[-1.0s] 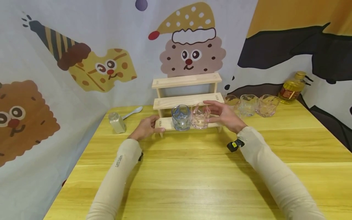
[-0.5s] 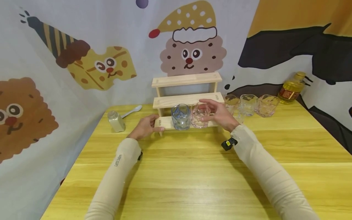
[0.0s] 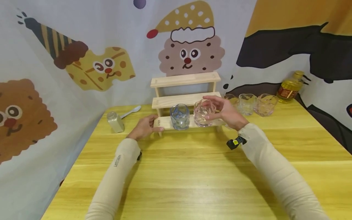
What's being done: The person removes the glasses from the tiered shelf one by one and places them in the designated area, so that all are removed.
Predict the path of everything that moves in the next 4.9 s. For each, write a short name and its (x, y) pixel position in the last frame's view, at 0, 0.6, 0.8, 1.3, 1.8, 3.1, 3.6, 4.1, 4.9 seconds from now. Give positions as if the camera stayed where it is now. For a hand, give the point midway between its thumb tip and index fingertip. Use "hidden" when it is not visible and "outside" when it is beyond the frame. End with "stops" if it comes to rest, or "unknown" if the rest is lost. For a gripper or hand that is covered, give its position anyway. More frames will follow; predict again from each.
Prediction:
pink glass tumbler: (204, 113) (232, 109) (240, 108) (262, 111) (259, 116) (253, 117) stops
right hand: (205, 108) (233, 103) (242, 103) (264, 105) (263, 110) (256, 111) (250, 106) (224, 106) (189, 111)

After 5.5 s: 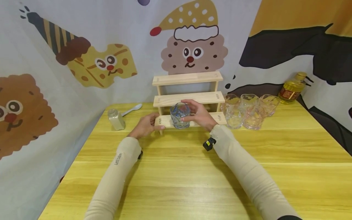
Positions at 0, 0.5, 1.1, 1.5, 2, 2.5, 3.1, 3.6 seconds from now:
blue glass tumbler: (180, 116) (185, 118) (221, 118) (248, 115) (275, 112) (284, 118) (279, 118) (276, 119)
right hand: (181, 110) (186, 112) (223, 111) (251, 108) (280, 105) (289, 110) (281, 111) (282, 113)

